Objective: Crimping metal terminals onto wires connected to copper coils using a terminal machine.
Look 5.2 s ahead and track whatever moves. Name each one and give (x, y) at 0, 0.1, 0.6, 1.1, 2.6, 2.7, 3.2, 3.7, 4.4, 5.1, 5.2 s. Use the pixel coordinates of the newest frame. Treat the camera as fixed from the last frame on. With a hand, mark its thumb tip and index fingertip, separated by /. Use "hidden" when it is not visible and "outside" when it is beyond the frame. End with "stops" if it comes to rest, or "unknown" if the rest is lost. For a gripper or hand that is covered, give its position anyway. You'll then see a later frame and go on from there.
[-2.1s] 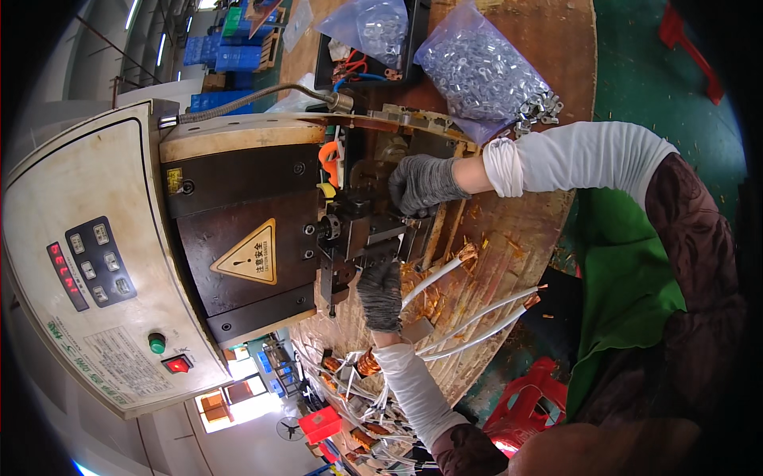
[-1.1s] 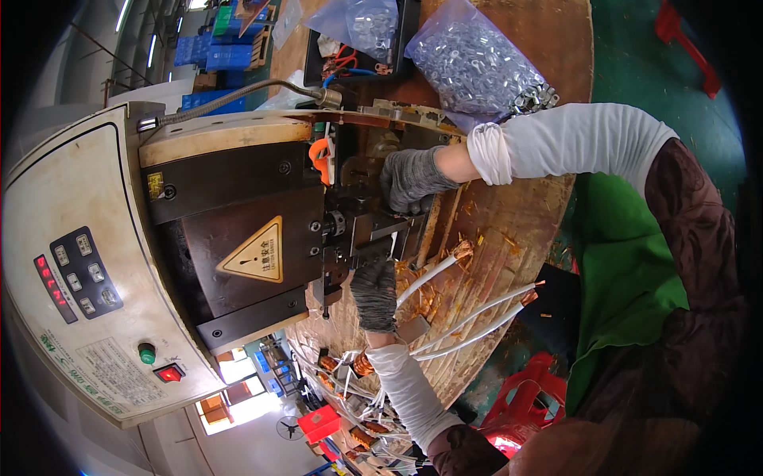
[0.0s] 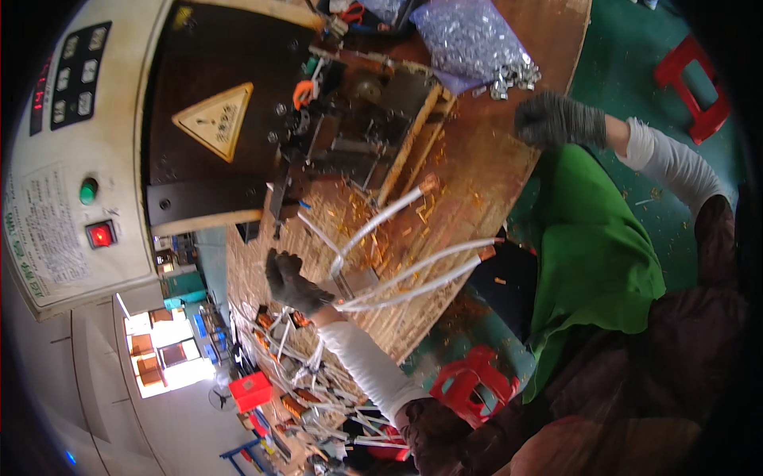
copper coil assembly with white wires: (308, 312) (308, 312) (309, 341) (335, 324) (340, 296) (341, 295) (343, 292) (343, 290) (343, 293) (348, 284) (346, 286)
small metal ring terminal: hidden hidden hidden hidden hidden hidden hidden (465, 111) (463, 179) stops
left hand: (289, 244)/(283, 234) (368, 269)/(363, 262) (450, 249)/(443, 223) (479, 230)/(481, 208) (465, 211)/(465, 200) (462, 209)/(462, 199) (463, 206)/(464, 195) (452, 197)/(456, 182) (440, 196)/(445, 181) stops
right hand: (538, 136)/(537, 137) (523, 203)/(521, 199) (488, 238)/(483, 230) (497, 221)/(498, 211) (513, 110)/(504, 103) (510, 104)/(502, 96) (501, 116)/(491, 108) (486, 136)/(480, 128) (473, 181)/(466, 177) stops

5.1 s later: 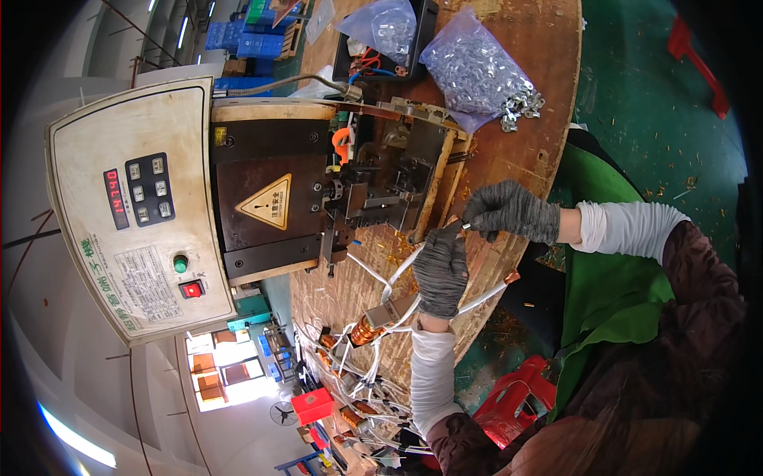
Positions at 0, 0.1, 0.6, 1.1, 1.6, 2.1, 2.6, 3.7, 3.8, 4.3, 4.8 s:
small metal ring terminal: (466, 226) (467, 226) (467, 232) (455, 221) (451, 203) (425, 191) (415, 192) hidden hidden hidden hidden
left hand: (457, 239)/(458, 224) (457, 240)/(456, 225) (461, 247)/(461, 229) (442, 250)/(434, 228) (423, 261)/(417, 246) (408, 258)/(399, 238) (397, 258)/(389, 238) (391, 262)/(383, 243) stops
right hand: (477, 225)/(468, 220) (475, 225)/(467, 221) (477, 229)/(471, 222) (461, 214)/(457, 211) (448, 202)/(443, 200) (420, 187)/(419, 187) (412, 187)/(408, 187) (401, 189)/(400, 190) unknown

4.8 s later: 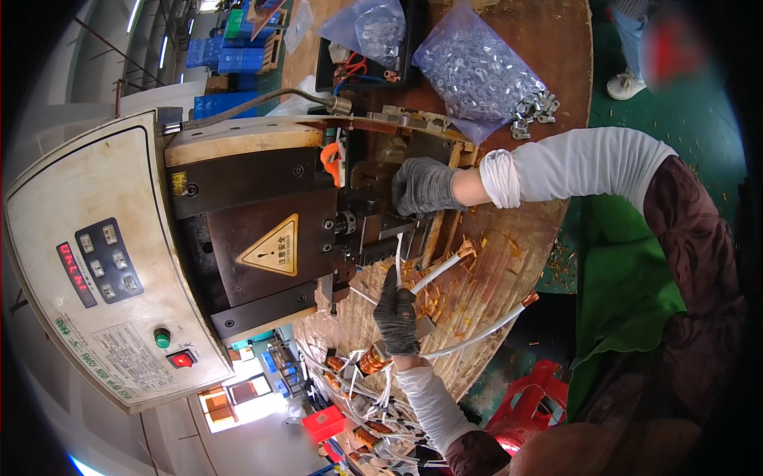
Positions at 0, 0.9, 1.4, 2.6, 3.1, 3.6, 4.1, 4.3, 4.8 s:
copper coil assembly with white wires: (374, 358) (373, 366) (376, 356) (393, 333) (393, 331) (396, 331) (394, 330) (397, 331) (425, 389)
left hand: (400, 290)/(392, 269) (433, 355)/(423, 341) (379, 372)/(377, 363) (401, 342)/(379, 332) (398, 379)/(393, 377) (375, 385)/(362, 358) (367, 378)/(369, 365) (367, 384)/(378, 380) (361, 466)/(398, 463)
right hand: (409, 208)/(407, 208) (522, 256)/(511, 251) (445, 310)/(429, 275) (420, 304)/(398, 306) (469, 341)/(416, 301) (476, 324)/(436, 290) (468, 326)/(434, 304) (471, 337)/(439, 322) (576, 379)/(560, 372)

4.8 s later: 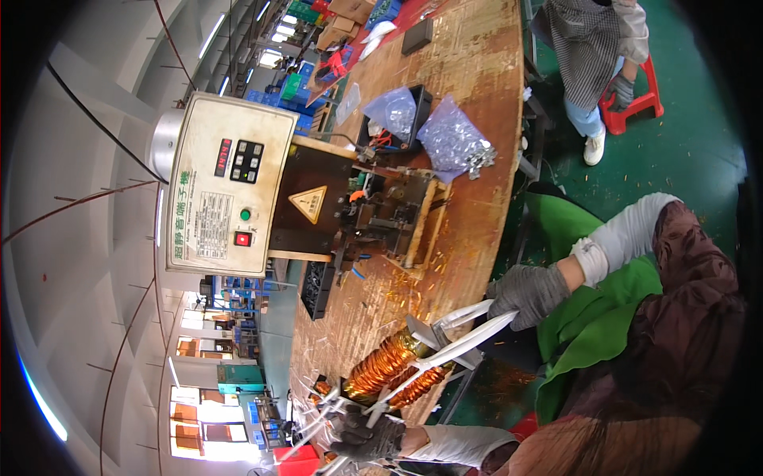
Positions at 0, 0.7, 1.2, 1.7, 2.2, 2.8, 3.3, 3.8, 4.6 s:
copper coil assembly with white wires: (396, 367) (501, 39) (481, 67) (469, 37) hidden hidden hidden hidden hidden
left hand: (324, 404)/(358, 410) outside (408, 15)/(426, 24) (424, 23)/(426, 27) (454, 327)/(451, 325) (396, 418)/(396, 416) (365, 410)/(350, 419) (365, 414)/(363, 421) (365, 379)/(369, 382)
right hand: (516, 327)/(500, 321) (602, 147)/(595, 134) (549, 120)/(546, 118) (512, 74)/(510, 72) (514, 101)/(504, 88) (474, 316)/(462, 308) (461, 316)/(454, 308) unknown

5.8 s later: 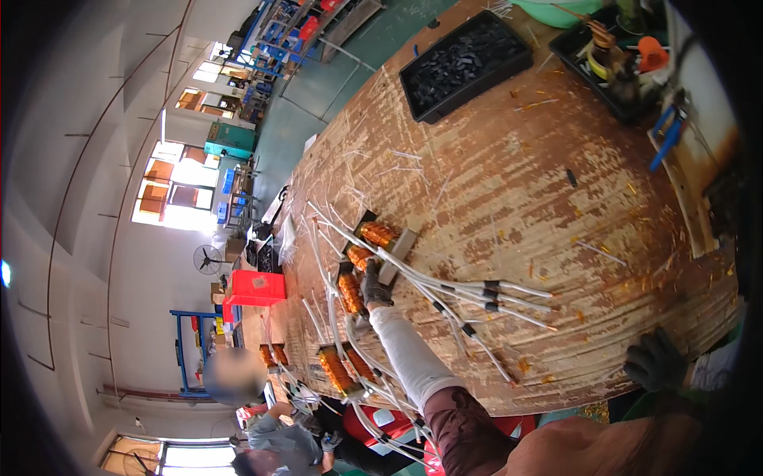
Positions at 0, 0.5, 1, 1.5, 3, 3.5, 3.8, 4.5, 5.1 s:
copper coil assembly with black-banded white wires: (377, 244) (367, 228) (433, 213) (472, 241) (570, 316) (552, 297) (548, 300) (555, 298) (570, 305)
left hand: (366, 270)/(371, 260) (366, 226)/(368, 229) (458, 220)/(436, 228) (498, 248)/(473, 251) (580, 341)/(588, 357) (585, 341)/(596, 346) (513, 367)/(499, 347) (535, 298)/(541, 274) (538, 304)/(541, 278)
right hand: (639, 378)/(631, 366) (643, 381)/(635, 370) (639, 381)/(631, 363) (641, 397)/(640, 383) (655, 382)/(663, 365) (637, 403)/(632, 392) (643, 386)/(641, 383) (683, 351)/(681, 343) (701, 312)/(694, 304)

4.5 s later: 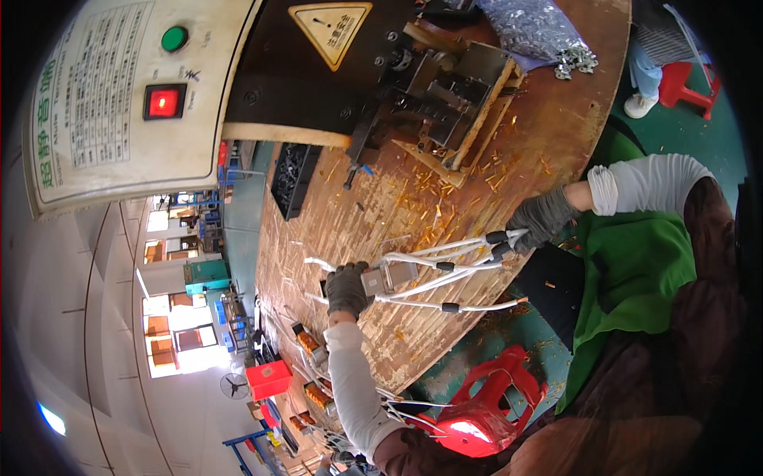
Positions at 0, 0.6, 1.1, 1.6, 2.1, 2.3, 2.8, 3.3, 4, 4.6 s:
copper coil assembly with black-banded white wires: (361, 283) (370, 281) (374, 281) (380, 273) (364, 291) (367, 284) (368, 287) (367, 289) (360, 294) (362, 286)
left hand: (370, 288)/(364, 273) (374, 290)/(366, 275) (370, 283)/(358, 269) (365, 289)/(350, 262) (424, 268)/(414, 245) (456, 247)/(441, 217) (477, 220)/(470, 212) (468, 218)/(463, 214) (427, 269)/(420, 261) (445, 276)/(437, 272)
right hand: (518, 254)/(521, 248) (526, 210)/(520, 208) (521, 175)/(525, 172) (550, 177)/(564, 179) (560, 183)/(561, 172) (560, 171)/(575, 171) (556, 155)/(576, 167) (549, 173)/(549, 165) (571, 169)/(570, 164) (571, 164)/(568, 160)

